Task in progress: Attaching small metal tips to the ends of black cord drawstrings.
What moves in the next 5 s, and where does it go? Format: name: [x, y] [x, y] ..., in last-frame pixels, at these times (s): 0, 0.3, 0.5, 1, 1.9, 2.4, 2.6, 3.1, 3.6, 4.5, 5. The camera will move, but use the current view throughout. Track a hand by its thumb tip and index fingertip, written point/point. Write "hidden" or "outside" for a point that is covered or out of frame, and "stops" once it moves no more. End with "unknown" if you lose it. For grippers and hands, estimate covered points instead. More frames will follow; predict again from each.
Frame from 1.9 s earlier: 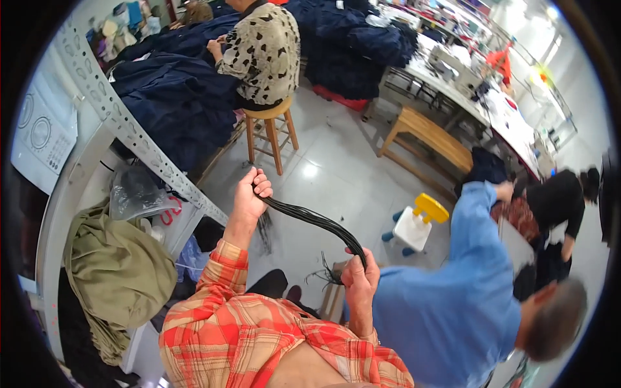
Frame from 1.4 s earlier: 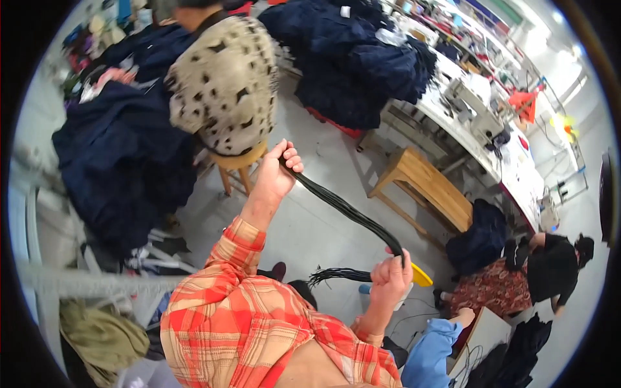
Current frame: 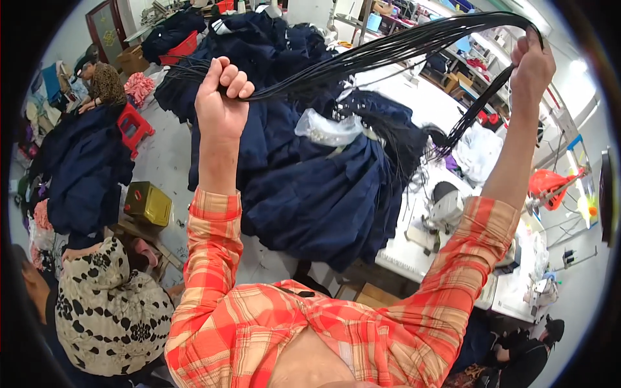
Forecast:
bundle of black cords: [408, 44] [380, 71] [366, 109] [381, 101] [384, 91] [366, 116] [351, 105] [360, 119] [370, 138] stops
clear plastic bag of metal tips: [330, 128] [330, 128] [330, 128] [330, 128] [330, 128] [330, 128] [330, 128] [340, 126] [333, 140] [327, 149] [331, 144]
left hand: [212, 62]/[223, 65] [267, 47]/[274, 53] [309, 58]/[311, 64] [381, 82]/[382, 88] [337, 54]/[345, 62] [310, 83]/[316, 90] [303, 87]/[309, 95] [330, 124]/[326, 116] [323, 160]/[325, 148] [322, 175]/[322, 164] [312, 159]/[317, 152]
right hand: [527, 29]/[520, 29] [438, 69]/[440, 68] [394, 112]/[393, 102] [370, 65]/[365, 74] [382, 102]/[380, 103] [404, 134]/[401, 123] [358, 107]/[357, 97] [346, 120]/[348, 122] [342, 139]/[345, 140] [336, 142]/[339, 140] [343, 135]/[341, 135]

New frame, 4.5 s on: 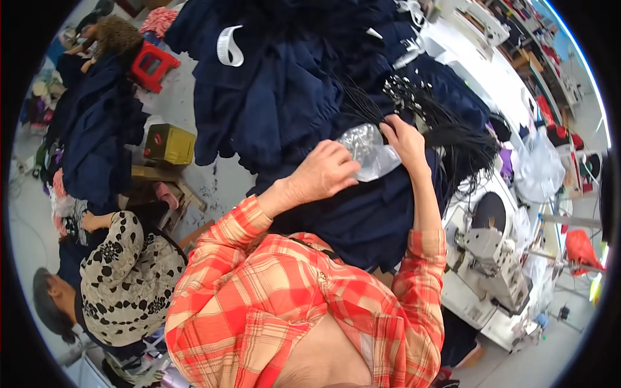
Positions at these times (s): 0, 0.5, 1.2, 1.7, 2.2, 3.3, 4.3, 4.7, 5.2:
clear plastic bag of metal tips: [367, 151] [373, 151] [350, 165] [361, 170] [355, 166] [339, 175] stops
single black cord: hidden hidden hidden [391, 165] [382, 159] [351, 150] [341, 139] [339, 138] [326, 158]
left hand: [353, 182]/[356, 169] [343, 163]/[351, 158] [335, 142]/[331, 140] [355, 167]/[364, 159] [367, 162]/[368, 155] [319, 122]/[337, 124] [331, 135]/[347, 138] [343, 142]/[353, 152] [339, 169]/[348, 174]
right hand: [383, 126]/[388, 121] [394, 121]/[392, 119] [378, 160]/[381, 150] [379, 158]/[381, 156] [383, 163]/[383, 163] [373, 157]/[369, 136] [349, 145]/[341, 130] [355, 152]/[351, 140] [350, 168]/[343, 158]

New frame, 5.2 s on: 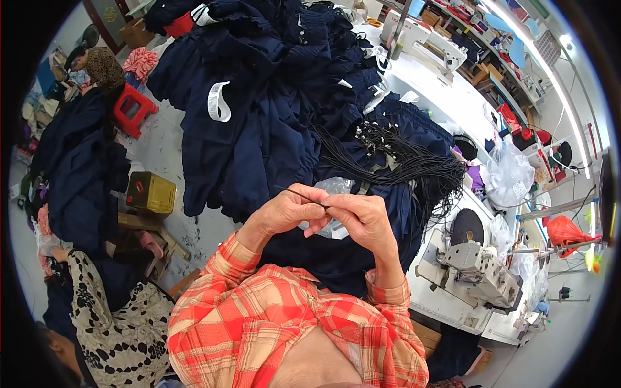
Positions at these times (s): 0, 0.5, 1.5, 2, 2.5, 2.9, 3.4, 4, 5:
single black cord: [310, 200] [338, 186] [335, 194] [334, 195] [320, 192] [329, 187] [345, 189] [362, 208] [368, 209]
small metal cord tip: hidden [312, 186] [300, 181] [304, 181] [329, 196] [330, 194] [332, 191] [344, 207] [338, 198]
left hand: [323, 209]/[331, 212] [300, 181]/[318, 185] [291, 183]/[309, 181] [298, 185]/[313, 180] [325, 201]/[327, 192] [325, 203]/[329, 189] [327, 194]/[343, 185] [351, 213]/[353, 203] [334, 203]/[343, 200]
right hand: [333, 206]/[326, 198] [357, 191]/[352, 187] [356, 203]/[357, 197] [354, 205]/[356, 200] [332, 204]/[333, 184] [334, 193]/[337, 188] [341, 196]/[345, 191] [362, 199]/[369, 199] [385, 212]/[393, 211]

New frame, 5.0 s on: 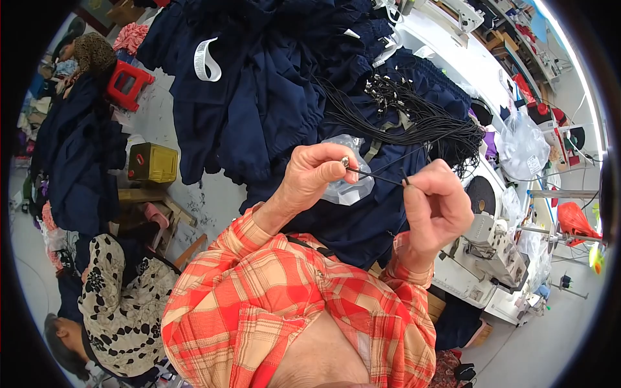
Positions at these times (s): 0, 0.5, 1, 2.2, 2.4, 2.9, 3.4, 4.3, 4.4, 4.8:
single black cord: [380, 178] [359, 175] [358, 169] [368, 167] [352, 160] [353, 149] [346, 145] [336, 149] stops
small metal cord tip: [345, 162] [348, 166] [354, 167] [360, 164] [374, 159] [374, 146] [361, 153] [336, 118] [338, 117] [340, 113]
left hand: [341, 168]/[351, 165] [344, 171]/[353, 169] [353, 175]/[357, 169] [347, 157]/[348, 155] [322, 143]/[328, 143] [360, 168]/[359, 133] [352, 148]/[359, 140] [334, 125]/[339, 112] [336, 123]/[341, 110] [340, 118]/[345, 103]
right hand: [402, 182]/[411, 183] [377, 177]/[378, 173] [369, 171]/[369, 166] [361, 166]/[364, 154] [372, 162]/[376, 149] [365, 153]/[369, 131] [352, 159]/[360, 138] [337, 169]/[338, 163] [337, 172]/[339, 167] [356, 166]/[354, 157]

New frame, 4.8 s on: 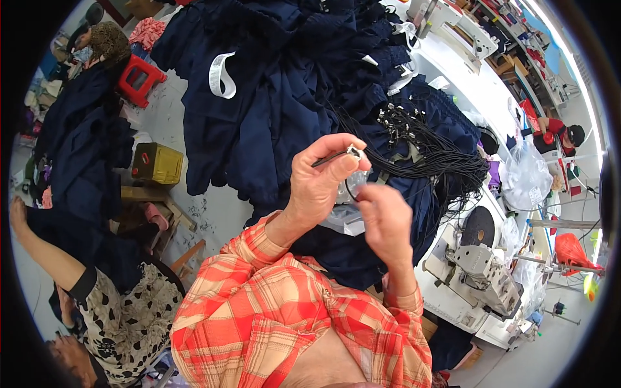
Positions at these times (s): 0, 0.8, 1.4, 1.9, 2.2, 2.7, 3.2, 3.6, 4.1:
single black cord: [348, 189] [540, 205] hidden hidden hidden hidden hidden hidden hidden
single black cord: hidden hidden hidden [379, 130] [448, 133] [437, 164] [359, 186] [342, 202] [332, 189]
small metal cord tip: hidden hidden hidden hidden hidden hidden [329, 181] [312, 178] [311, 178]
left hand: [354, 158]/[359, 141] [337, 176]/[341, 167] [332, 182]/[331, 177] [355, 209]/[360, 197] [361, 199]/[364, 191] [354, 216]/[362, 212] [329, 189]/[338, 171] [299, 178]/[322, 169] [299, 176]/[322, 172]
right hand: [362, 201]/[362, 192] [578, 236]/[581, 227] [401, 106]/[400, 96] [384, 135]/[387, 133] [450, 148]/[446, 139] [447, 171]/[443, 148] [368, 197]/[365, 187] [356, 204]/[363, 199] [346, 197]/[354, 195]

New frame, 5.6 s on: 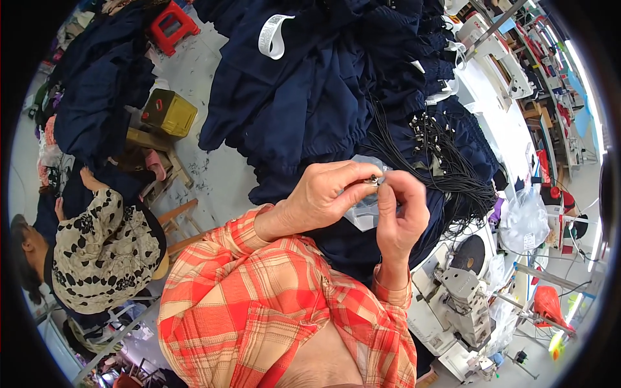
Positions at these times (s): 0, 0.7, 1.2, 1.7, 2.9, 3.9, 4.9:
single black cord: [367, 181] [387, 174] [386, 196] [387, 187] [392, 205] [392, 193] [383, 176]
small metal cord tip: [376, 180] [383, 166] [386, 175] [374, 183] [380, 197] [396, 190] [417, 187]
left hand: [369, 185]/[378, 170] [384, 178]/[394, 167] [377, 176]/[393, 175] [370, 189]/[379, 186] [379, 208]/[386, 203] [388, 185]/[397, 188] [353, 169]/[356, 173]
right hand: [381, 183]/[384, 178] [394, 171]/[394, 170] [392, 177]/[397, 177] [402, 176]/[404, 171] [410, 207]/[417, 204] [389, 197]/[396, 177] [413, 194]/[422, 177]

